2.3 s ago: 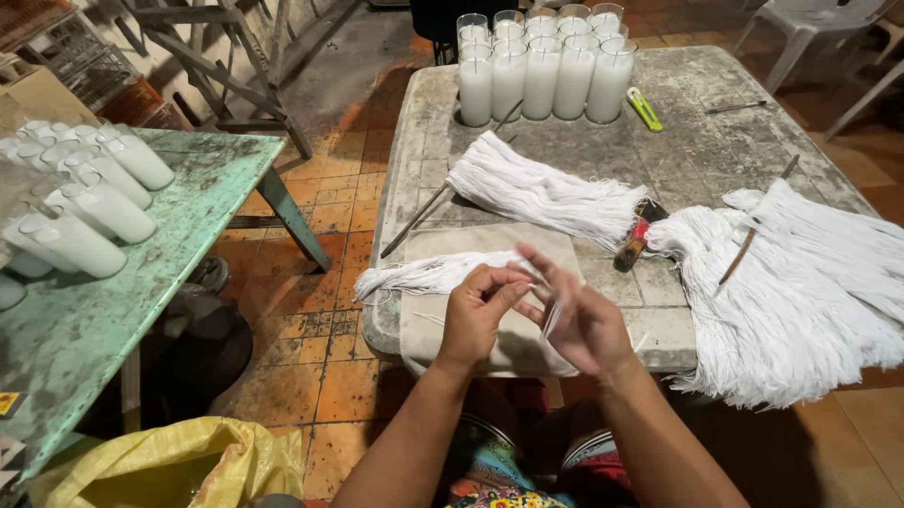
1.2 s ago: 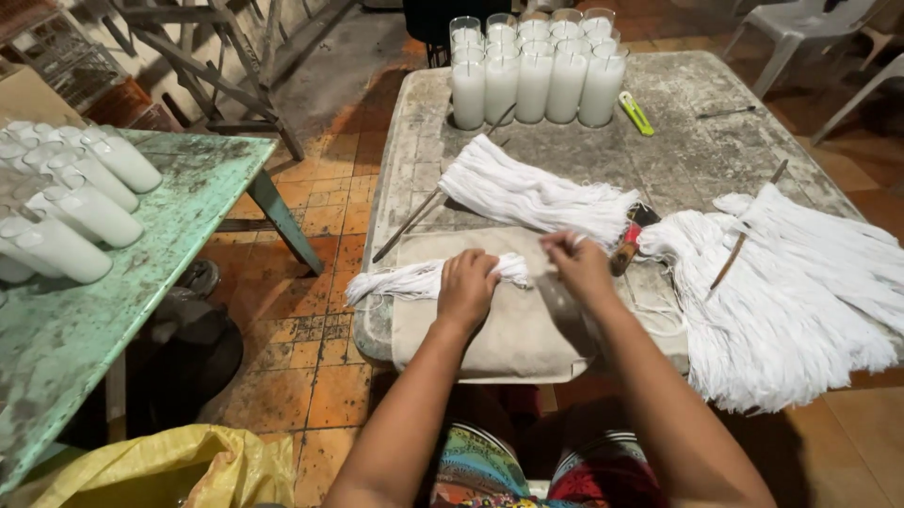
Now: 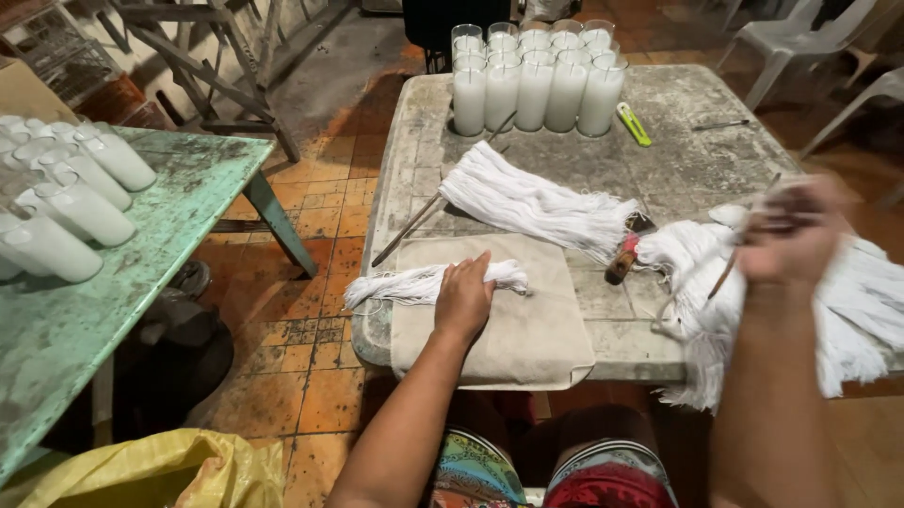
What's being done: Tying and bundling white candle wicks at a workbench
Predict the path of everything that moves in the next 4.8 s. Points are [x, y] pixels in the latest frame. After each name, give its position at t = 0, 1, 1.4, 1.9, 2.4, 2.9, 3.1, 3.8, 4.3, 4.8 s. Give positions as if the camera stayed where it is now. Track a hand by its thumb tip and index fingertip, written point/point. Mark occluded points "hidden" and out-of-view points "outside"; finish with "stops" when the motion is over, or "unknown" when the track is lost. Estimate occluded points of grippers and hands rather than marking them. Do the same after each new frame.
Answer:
small bunch of white wick strings: [720, 268] [575, 332] [618, 356] [616, 357] [616, 362] [672, 353] [679, 350] [599, 331] [550, 352] [577, 316]
left hand: [493, 282]/[487, 252] [537, 321]/[540, 326] [419, 326]/[411, 329] [447, 333]/[441, 328] [427, 348]/[422, 350] [398, 327]/[396, 323] [389, 316]/[387, 314] [536, 323]/[537, 308] [543, 342]/[544, 331] [525, 315]/[525, 309]
right hand: [801, 187]/[799, 207] [562, 314]/[560, 315] [666, 303]/[670, 311] [665, 303]/[669, 312] [652, 307]/[655, 310] [705, 304]/[726, 285] [703, 290]/[734, 271] [533, 320]/[556, 280] [523, 331]/[515, 330] [538, 304]/[535, 302]

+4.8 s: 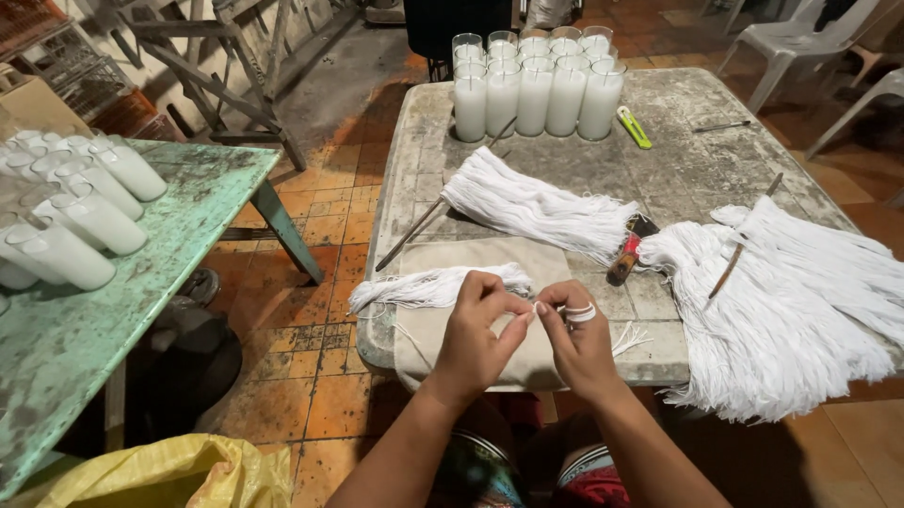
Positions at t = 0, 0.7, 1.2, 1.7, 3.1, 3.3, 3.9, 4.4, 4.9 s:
small bunch of white wick strings: [578, 315] [562, 321] [621, 306] [612, 260] [704, 280] [594, 304] [582, 333] [615, 350] [625, 354]
left hand: [526, 315]/[525, 309] [531, 314]/[530, 304] [554, 335]/[559, 325] [501, 287]/[500, 279] [520, 287]/[521, 263] [556, 301]/[578, 284] [523, 304]/[528, 313] [461, 321]/[449, 331] [417, 308]/[417, 302]
right hand: [538, 304]/[536, 302] [575, 291]/[573, 304] [598, 312]/[605, 281] [583, 258]/[574, 247] [667, 274]/[670, 293] [560, 322]/[561, 316] [575, 310]/[571, 309] [647, 297]/[651, 301] [666, 299]/[664, 301]

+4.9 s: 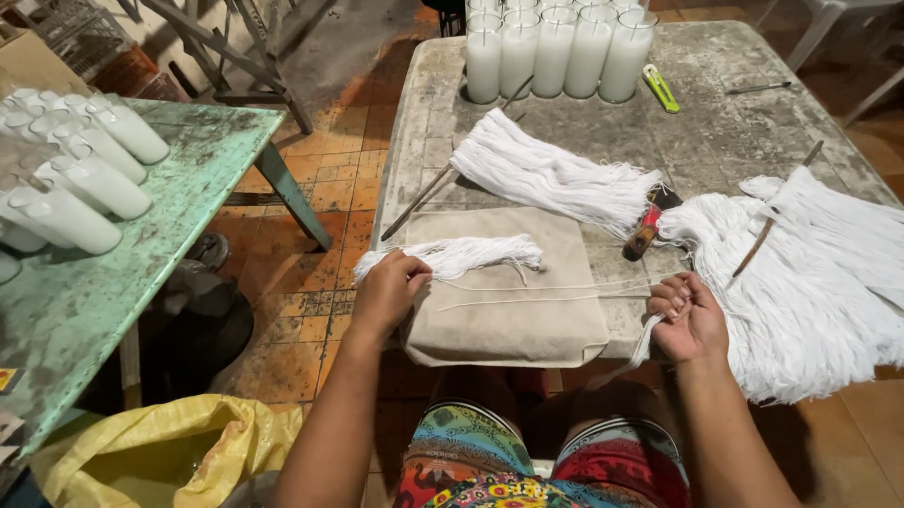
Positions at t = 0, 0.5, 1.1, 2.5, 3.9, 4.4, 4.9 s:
small bunch of white wick strings: [646, 332] [647, 327] [652, 325] [609, 300] [575, 321] [556, 332] [679, 312]
left hand: [428, 278]/[428, 273] [450, 286]/[449, 282] [451, 313]/[442, 311] [548, 297]/[550, 284] [545, 294]/[541, 287] [555, 288]/[556, 281] [559, 339]/[561, 340]
right hand: [692, 274]/[690, 276] [705, 280]/[702, 281] [702, 279]/[697, 277] [552, 294]/[579, 253] [561, 281]/[561, 288] [577, 310]/[535, 279] [831, 252]/[821, 236]

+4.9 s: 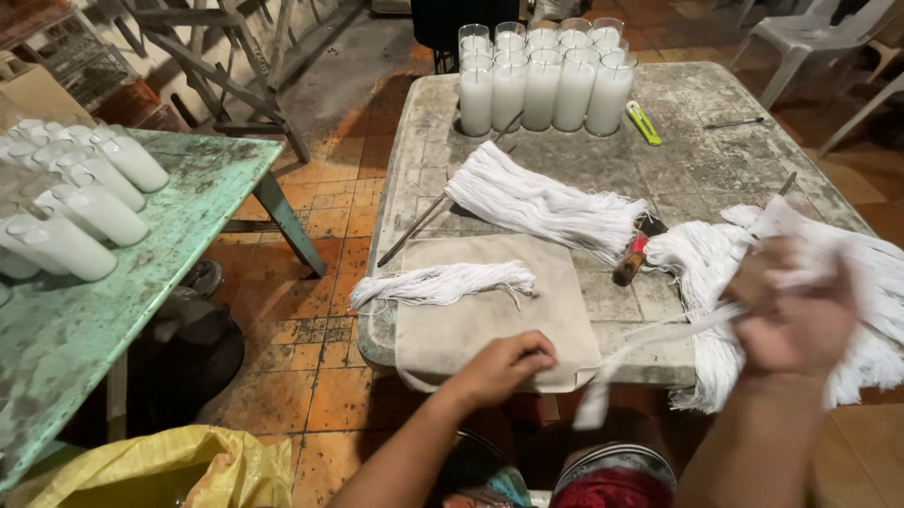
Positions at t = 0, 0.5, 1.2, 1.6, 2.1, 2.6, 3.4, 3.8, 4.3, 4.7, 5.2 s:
small bunch of white wick strings: [664, 333] [581, 309] [795, 333] [596, 335] [595, 339] [640, 328] [653, 354] [649, 357] [662, 357] [700, 340] [599, 346]
left hand: [550, 361]/[552, 362] [500, 282]/[503, 272] [493, 287]/[497, 279] [566, 310]/[586, 293] [539, 318]/[542, 329] [509, 330]/[499, 333] [455, 329]/[452, 324] [426, 339]/[424, 337] [426, 347]/[419, 348] [409, 333]/[403, 332] [550, 343]/[547, 312]
right hand: [801, 275]/[791, 260] [532, 305]/[534, 293] outside [579, 325]/[585, 318] [599, 317]/[596, 321] [628, 298]/[629, 302] [679, 290]/[683, 290] [654, 294]/[658, 297] [680, 294]/[682, 283] [711, 287]/[744, 272] [542, 335]/[559, 301]

